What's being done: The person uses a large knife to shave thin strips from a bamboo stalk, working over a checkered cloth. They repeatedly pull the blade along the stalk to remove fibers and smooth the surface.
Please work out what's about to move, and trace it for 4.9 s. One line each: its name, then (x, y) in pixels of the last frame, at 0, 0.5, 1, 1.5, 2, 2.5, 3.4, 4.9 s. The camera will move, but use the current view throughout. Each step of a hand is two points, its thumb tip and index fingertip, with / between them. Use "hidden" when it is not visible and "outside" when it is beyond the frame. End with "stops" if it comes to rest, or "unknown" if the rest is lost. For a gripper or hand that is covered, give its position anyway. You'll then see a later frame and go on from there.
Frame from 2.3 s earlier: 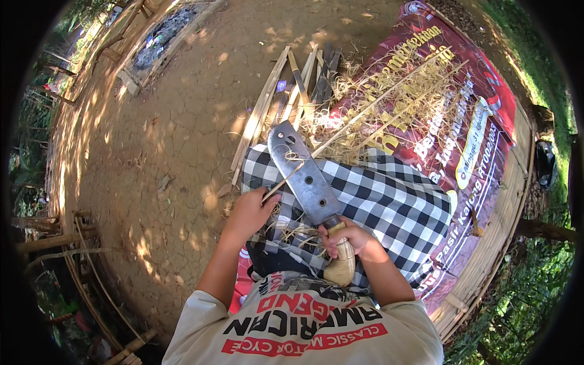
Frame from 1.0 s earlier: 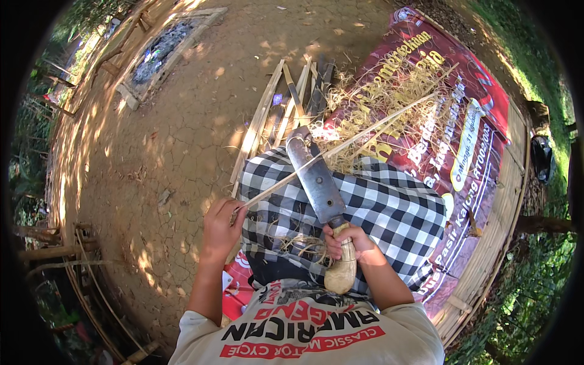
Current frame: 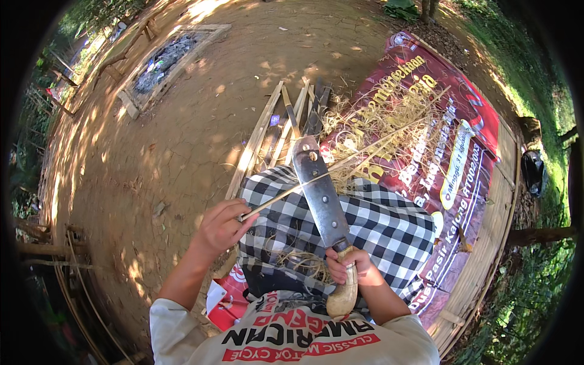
large knife with wooden handle: (328, 217) (324, 227) (329, 223) (332, 221) (338, 221) (337, 216) (333, 212) (385, 197)
long pale bamboo strip: (342, 163) (337, 169) (336, 166) (338, 164) (347, 163) (344, 160) (339, 158) (336, 146)
left hand: (255, 217)/(243, 222) (254, 223)/(244, 212) (254, 221)/(251, 226) (254, 214)/(253, 205) (259, 211)/(260, 202) (259, 206)/(257, 198) (264, 197)/(263, 190) (261, 184)/(253, 188)
right hand: (347, 261)/(337, 255) (332, 255)/(326, 253) (336, 254)/(330, 250) (348, 263)/(341, 259) (352, 265)/(344, 259) (343, 262)/(338, 255) (352, 260)/(342, 254) (383, 230)/(376, 223)

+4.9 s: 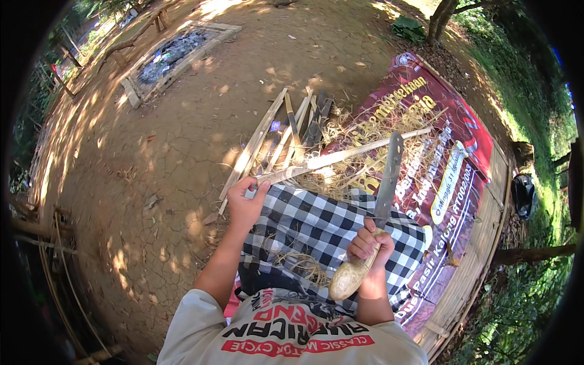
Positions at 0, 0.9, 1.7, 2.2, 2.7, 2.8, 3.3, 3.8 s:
large knife with wooden handle: (383, 205) (347, 192) (391, 183) (444, 175) (360, 180) (341, 192) (329, 206) (335, 197)
long pale bamboo strip: (341, 155) (341, 163) (351, 171) (347, 163) (332, 175) (330, 177) (334, 174) (335, 169)
left hand: (266, 184)/(258, 187) (275, 184)/(271, 187) (290, 200)/(282, 201) (269, 196)/(261, 197) (238, 223)/(229, 221) (233, 228)/(224, 224) (251, 221)/(247, 215) (253, 205)/(246, 213)
right hand: (380, 236)/(374, 230) (306, 231)/(317, 224) (345, 218)/(358, 206) (409, 207)/(416, 204) (375, 225)/(380, 211) (365, 228)/(369, 214) (353, 232)/(355, 223) (355, 228)/(359, 218)

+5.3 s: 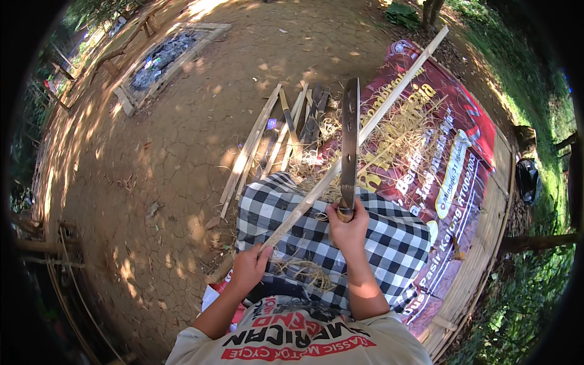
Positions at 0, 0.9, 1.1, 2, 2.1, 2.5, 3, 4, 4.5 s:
large knife with wooden handle: (349, 160) (329, 203) (316, 210) (400, 164) (363, 186) (399, 163) (353, 182) (363, 172) (307, 205)
long pale bamboo strip: (358, 142) (379, 128) (384, 127) (371, 143) (379, 150) (362, 131) (373, 140) (370, 158) (337, 159)
left hand: (269, 248)/(265, 253) (281, 242)/(274, 260) (284, 247)/(276, 265) (278, 265)/(269, 287) (286, 262)/(276, 285) (272, 265)/(264, 289) (279, 266)/(267, 288) (258, 263)/(252, 271) (244, 259)/(237, 266)
right hand: (329, 207)/(338, 205) (357, 235)/(364, 225) (353, 236)/(359, 221) (396, 208)/(404, 198) (383, 222)/(391, 211) (394, 209)/(404, 199) (380, 214)/(388, 201) (379, 214)/(386, 201) (340, 220)/(342, 210)

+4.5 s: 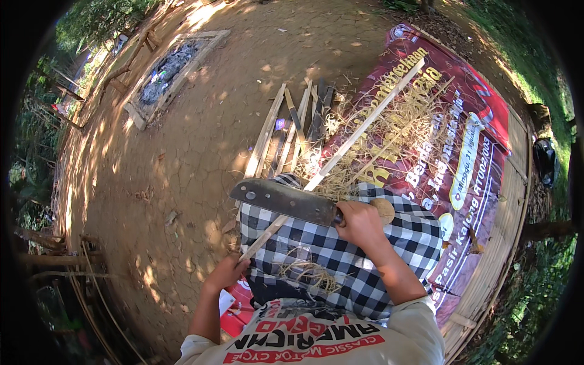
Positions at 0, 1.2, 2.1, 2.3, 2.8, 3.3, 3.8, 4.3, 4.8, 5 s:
large knife with wooden handle: (306, 206) (322, 195) (312, 188) (288, 207) (326, 190) (285, 208) (321, 180) (284, 203) (336, 170) (324, 167)
long pale bamboo strip: (338, 156) (330, 143) (337, 144) (339, 145) (343, 146) (333, 142) (333, 143) (330, 141) (337, 143) (327, 139)
left hand: (250, 262)/(245, 269) (256, 253)/(251, 266) stops
right hand: (340, 220)/(341, 209) (358, 202)/(360, 190) (344, 206)/(345, 197) (324, 216)/(325, 207) (360, 199)/(362, 190) (320, 210)/(321, 205) (355, 196)/(356, 188) (318, 210)/(319, 205) (366, 188)/(368, 178) (349, 194)/(353, 185)

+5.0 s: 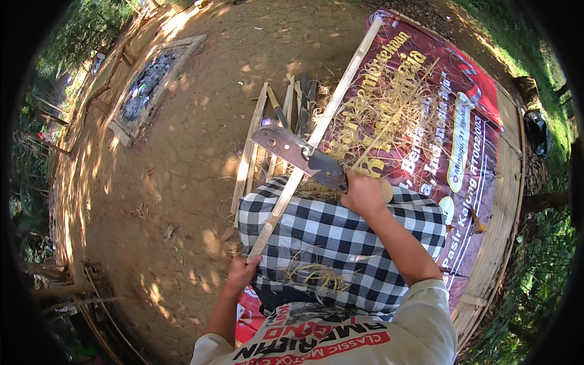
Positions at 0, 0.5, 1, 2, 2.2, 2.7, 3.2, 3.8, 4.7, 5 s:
large knife with wooden handle: (318, 165) (286, 198) (332, 146) (341, 136) (339, 137) (303, 176) (358, 107) (292, 197) (331, 184) (351, 153)
long pale bamboo strip: (318, 135) (319, 131) (323, 139) (322, 136) (321, 137) (321, 133) (324, 129) (325, 126) (346, 145) (350, 146)
right hand: (347, 190)/(349, 180) (324, 206)/(322, 196) (364, 163)/(367, 153) (372, 153)/(377, 144) (370, 156)/(374, 147) (343, 169)/(339, 156) (382, 137)/(385, 131) (336, 202)/(333, 190) (351, 221)/(355, 216) (354, 196)/(358, 192)

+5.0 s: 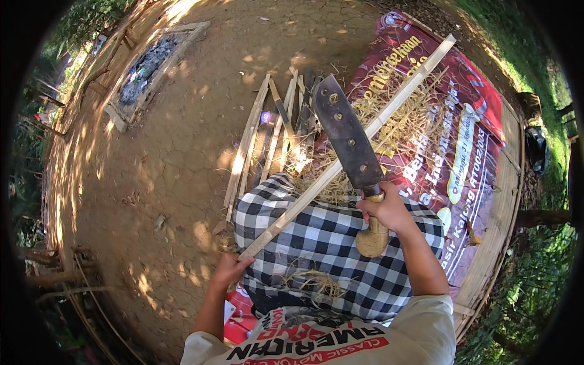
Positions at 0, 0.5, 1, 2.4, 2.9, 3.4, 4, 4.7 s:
large knife with wooden handle: (358, 160) (366, 168) (357, 182) (373, 178) (361, 189) (374, 183) (365, 190) (365, 189)
long pale bamboo strip: (354, 149) (362, 162) (355, 172) (360, 167) (359, 170) stops
right hand: (357, 205)/(362, 200) (363, 215)/(367, 208) (359, 224)/(363, 219) (367, 221)/(370, 216) (361, 235)/(364, 228) (372, 228)/(376, 221) (370, 237)/(372, 227) (368, 237)/(372, 229)

